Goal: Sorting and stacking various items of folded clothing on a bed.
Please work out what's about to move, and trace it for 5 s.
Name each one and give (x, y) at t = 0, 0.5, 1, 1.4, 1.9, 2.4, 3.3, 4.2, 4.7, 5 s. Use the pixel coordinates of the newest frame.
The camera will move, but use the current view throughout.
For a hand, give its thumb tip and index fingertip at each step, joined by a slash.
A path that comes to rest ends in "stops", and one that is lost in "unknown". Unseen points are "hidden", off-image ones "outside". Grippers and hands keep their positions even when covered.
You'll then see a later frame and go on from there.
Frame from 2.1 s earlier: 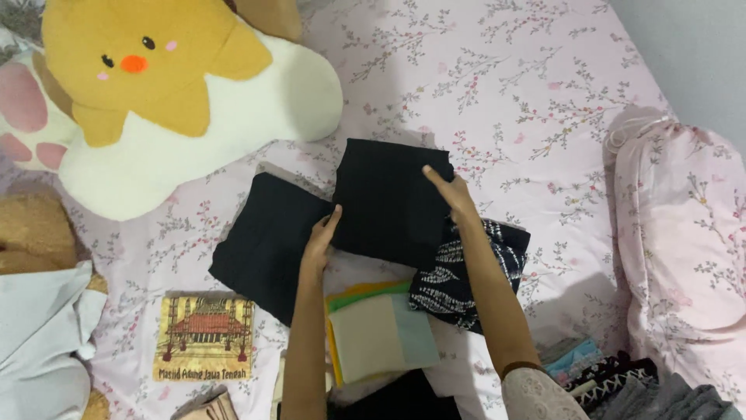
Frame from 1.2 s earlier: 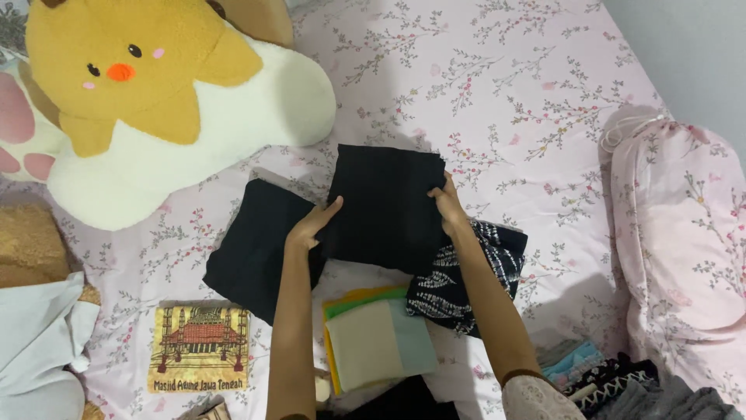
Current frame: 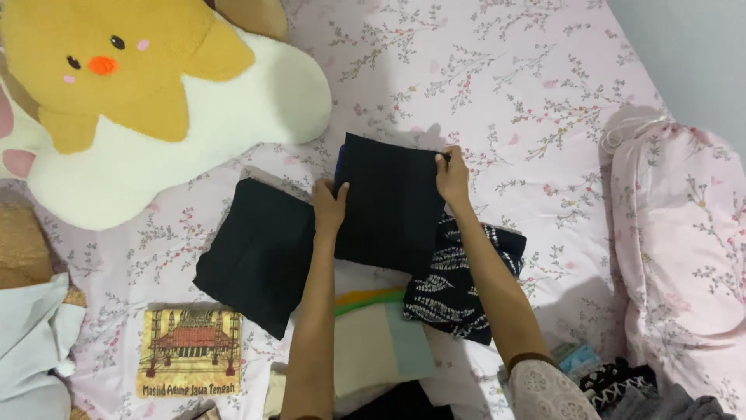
large folded black garment: (256, 254) (256, 254) (256, 254) (256, 254) (256, 254) (252, 269) (250, 328) outside outside outside
folded black-and-white patterned clothes: (457, 282) (457, 282) (457, 282) (457, 282) (457, 282) (457, 282) (457, 282) (457, 282) (493, 284) (515, 307)
left hand: (347, 181)/(332, 178) (360, 181)/(347, 166) (368, 181)/(341, 168) (306, 197)/(318, 205) (223, 270)/(225, 265) (242, 287)/(239, 292) (239, 339)/(241, 329) (489, 211)/(466, 173) (459, 265)/(442, 244) (483, 305)/(463, 257)
right hand: (440, 155)/(446, 151) (422, 172)/(433, 148) (398, 186)/(424, 155) (440, 218)/(440, 217) (476, 211)/(469, 203) (331, 270)/(333, 267) (294, 304)/(306, 296) (621, 204)/(609, 187) (552, 257)/(539, 252) (543, 279)/(560, 277)

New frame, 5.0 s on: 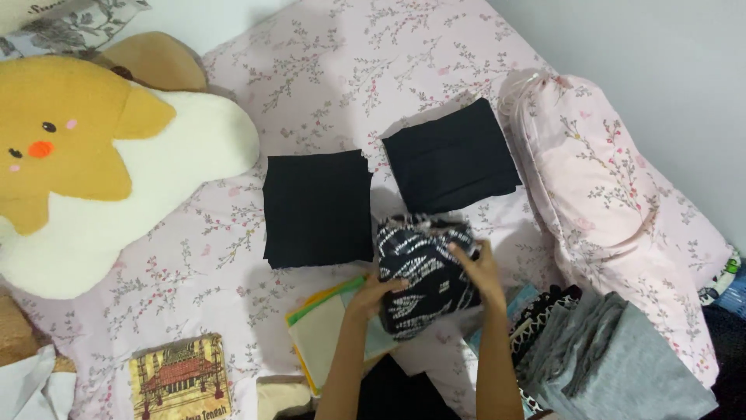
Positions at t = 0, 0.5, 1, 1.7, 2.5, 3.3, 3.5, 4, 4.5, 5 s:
folded black-and-white patterned clothes: (427, 275) (455, 162) (451, 164) (470, 162) stops
small folded black cloth: hidden hidden hidden (399, 383) (396, 386) outside outside outside hidden hidden
small folded black cloth: hidden hidden hidden hidden hidden (414, 398) (416, 399) outside outside outside
left hand: (407, 284)/(389, 251) (439, 185)/(416, 169) (357, 347)/(357, 337) outside/(391, 419) (382, 411)/(374, 410) outside outside outside outside outside
right hand: (451, 247)/(473, 242) (476, 137)/(510, 112) (439, 157)/(451, 138) (410, 383)/(419, 345) (456, 388)/(455, 389) (464, 409)/(458, 397) (450, 392)/(451, 381) outside outside outside

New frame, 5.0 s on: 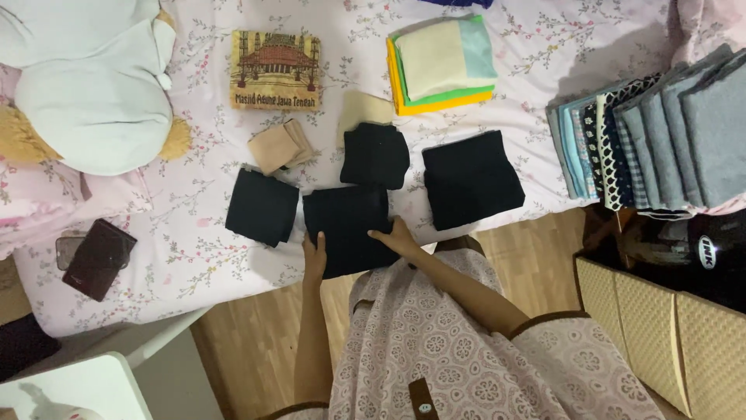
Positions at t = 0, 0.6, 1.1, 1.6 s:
small folded black cloth: (349, 230) (439, 210) (500, 180) (497, 181)
left hand: (321, 232)/(313, 224) (406, 223)/(407, 212) (474, 189)/(455, 185) (475, 188)/(445, 188)
right hand: (369, 232)/(389, 218) (471, 209)/(483, 176) (530, 180)/(525, 154) (518, 180)/(537, 165)

